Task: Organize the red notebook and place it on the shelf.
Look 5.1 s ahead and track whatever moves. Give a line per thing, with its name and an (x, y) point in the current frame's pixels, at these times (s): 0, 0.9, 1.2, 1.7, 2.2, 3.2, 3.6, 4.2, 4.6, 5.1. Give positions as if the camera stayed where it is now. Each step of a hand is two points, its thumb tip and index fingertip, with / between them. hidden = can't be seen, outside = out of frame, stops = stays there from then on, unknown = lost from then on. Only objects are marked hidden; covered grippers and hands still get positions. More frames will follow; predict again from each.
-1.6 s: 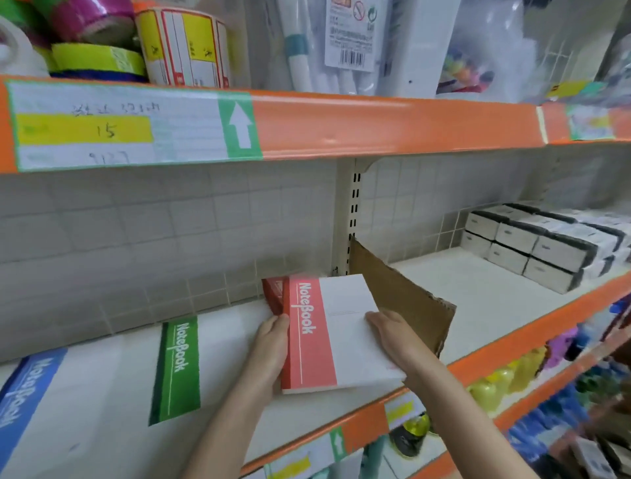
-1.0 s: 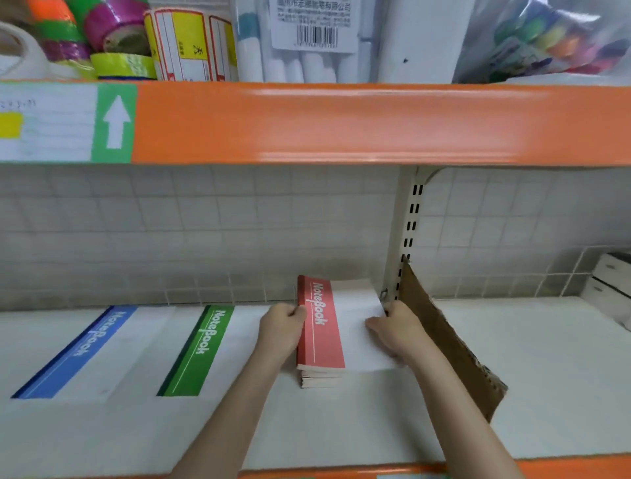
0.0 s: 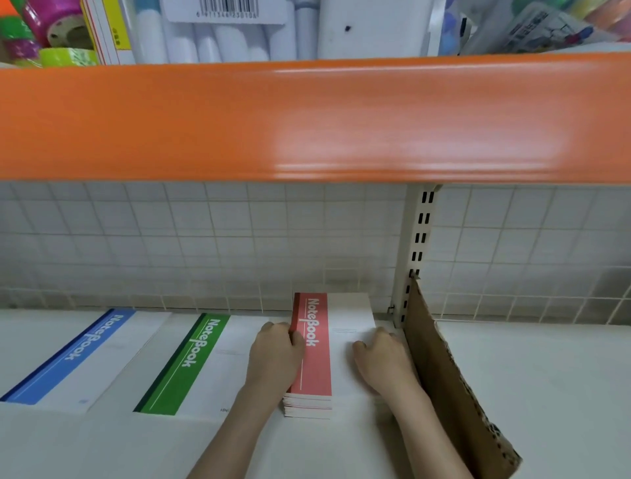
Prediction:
bunch of red and white notebooks: (334, 344) (334, 344) (333, 344) (316, 346) hidden hidden hidden hidden hidden hidden
left hand: (295, 321)/(294, 335) (285, 332)/(299, 347) (266, 329)/(277, 327) (79, 365)/(92, 349) outside outside outside outside outside outside
right hand: (361, 337)/(369, 336) (356, 338)/(367, 336) (353, 324)/(375, 321) (170, 339)/(196, 315) outside outside outside outside outside outside

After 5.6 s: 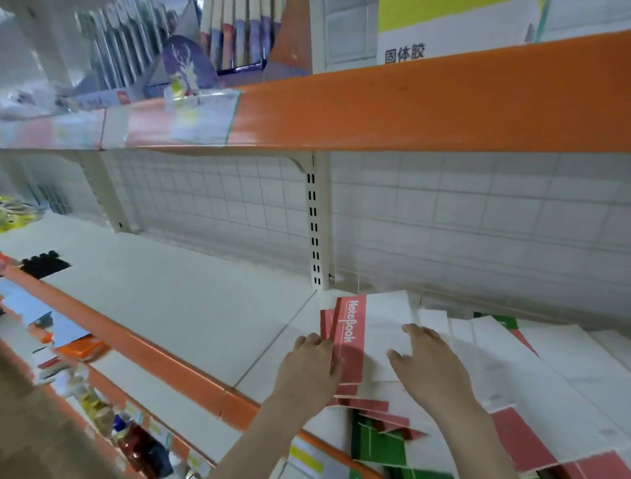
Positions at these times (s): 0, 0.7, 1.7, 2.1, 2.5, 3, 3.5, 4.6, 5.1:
bunch of red and white notebooks: (375, 338) (380, 341) (395, 348) (391, 349) (386, 350) (370, 346) (358, 341) (321, 297) (349, 329)
left hand: (339, 350)/(330, 351) (377, 344)/(343, 329) (319, 348)/(339, 331) unknown
right hand: (391, 342)/(402, 318) (396, 348)/(402, 312) (353, 339)/(367, 322) unknown

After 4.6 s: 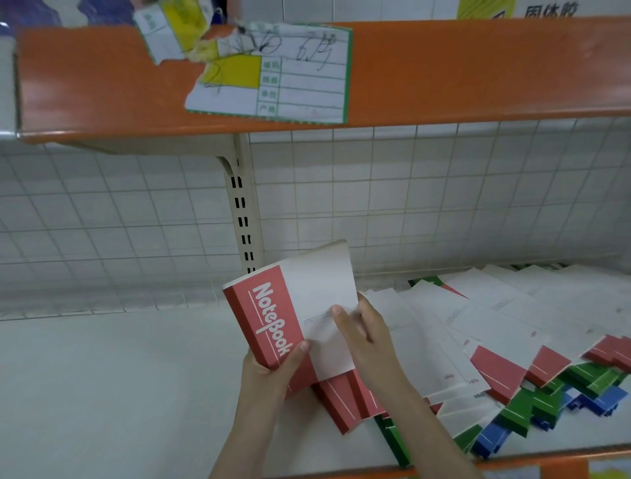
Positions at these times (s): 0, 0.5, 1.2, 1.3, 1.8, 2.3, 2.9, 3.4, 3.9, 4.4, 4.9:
bunch of red and white notebooks: (299, 316) (344, 337) outside outside outside outside outside outside outside outside outside
left hand: (307, 346)/(292, 324) (321, 325)/(318, 317) (587, 331)/(568, 325) outside outside outside outside outside outside outside outside
right hand: (332, 304)/(330, 307) (372, 308)/(377, 327) outside outside outside outside outside outside outside outside outside

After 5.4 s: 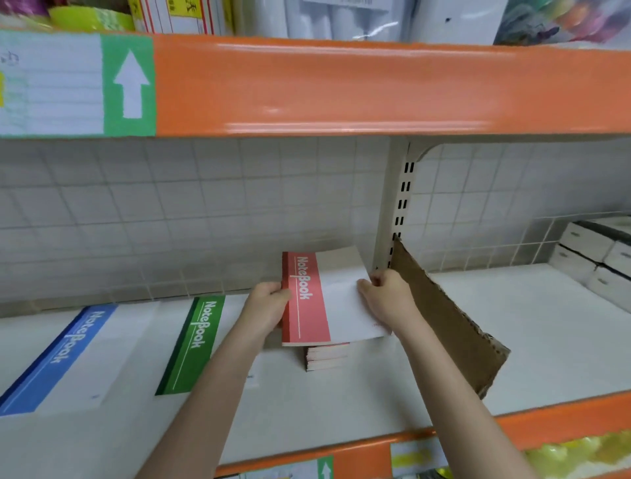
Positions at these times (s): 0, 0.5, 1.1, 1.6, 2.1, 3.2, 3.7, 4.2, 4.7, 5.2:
bunch of red and white notebooks: (330, 296) (344, 300) (341, 301) (342, 299) (345, 298) hidden hidden hidden hidden hidden
left hand: (289, 292)/(301, 299) (307, 298)/(318, 297) (304, 297)/(315, 299) (307, 294)/(310, 290) (187, 323)/(168, 310) unknown
right hand: (364, 282)/(377, 292) (371, 280)/(374, 285) (365, 285)/(365, 291) (358, 289)/(362, 287) (244, 305)/(251, 290) outside unknown

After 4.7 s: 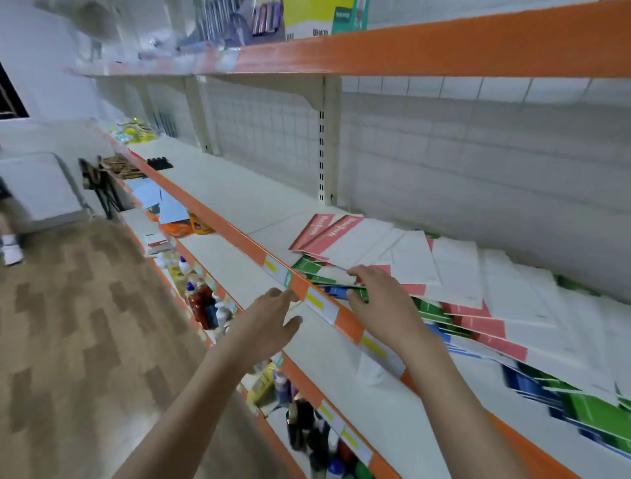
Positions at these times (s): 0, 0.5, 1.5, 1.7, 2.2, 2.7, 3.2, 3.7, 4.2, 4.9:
bunch of red and white notebooks: (350, 240) (350, 240) (353, 234) (356, 227) (358, 238) (360, 239) (346, 235) (344, 213) (359, 238) (337, 223)
left hand: (302, 309)/(301, 290) (302, 242)/(305, 231) (349, 221)/(346, 210) (355, 215)/(361, 213) (341, 223)/(346, 219) (344, 213)/(357, 207) (325, 221)/(324, 216) (345, 181)/(355, 194) (337, 226)/(333, 219) (345, 208)/(348, 207)
right hand: (349, 287)/(345, 269) (330, 231)/(335, 218) (348, 225)/(354, 228) (325, 213)/(341, 213) (344, 219)/(349, 220) (333, 223)/(352, 216) (324, 204)/(337, 203) (322, 196)/(339, 195) (331, 209)/(342, 206) (337, 199)/(348, 200)

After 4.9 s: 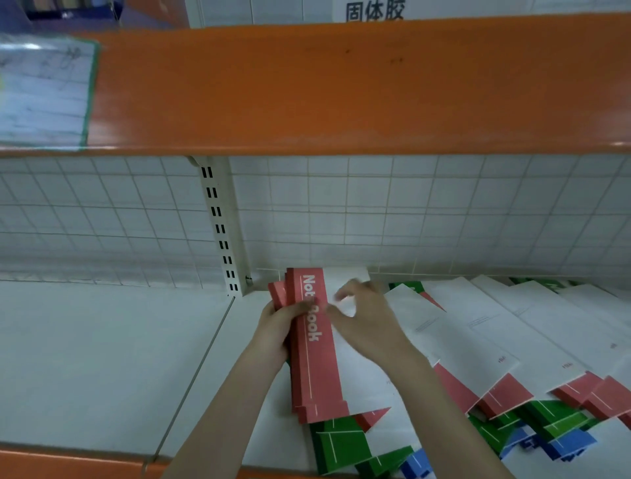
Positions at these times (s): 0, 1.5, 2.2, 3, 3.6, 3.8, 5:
bunch of red and white notebooks: (338, 341) (379, 317) outside hidden hidden hidden outside
left hand: (317, 305)/(315, 299) (343, 282)/(347, 294) outside outside outside outside outside
right hand: (320, 304)/(330, 295) (419, 305)/(418, 310) outside unknown

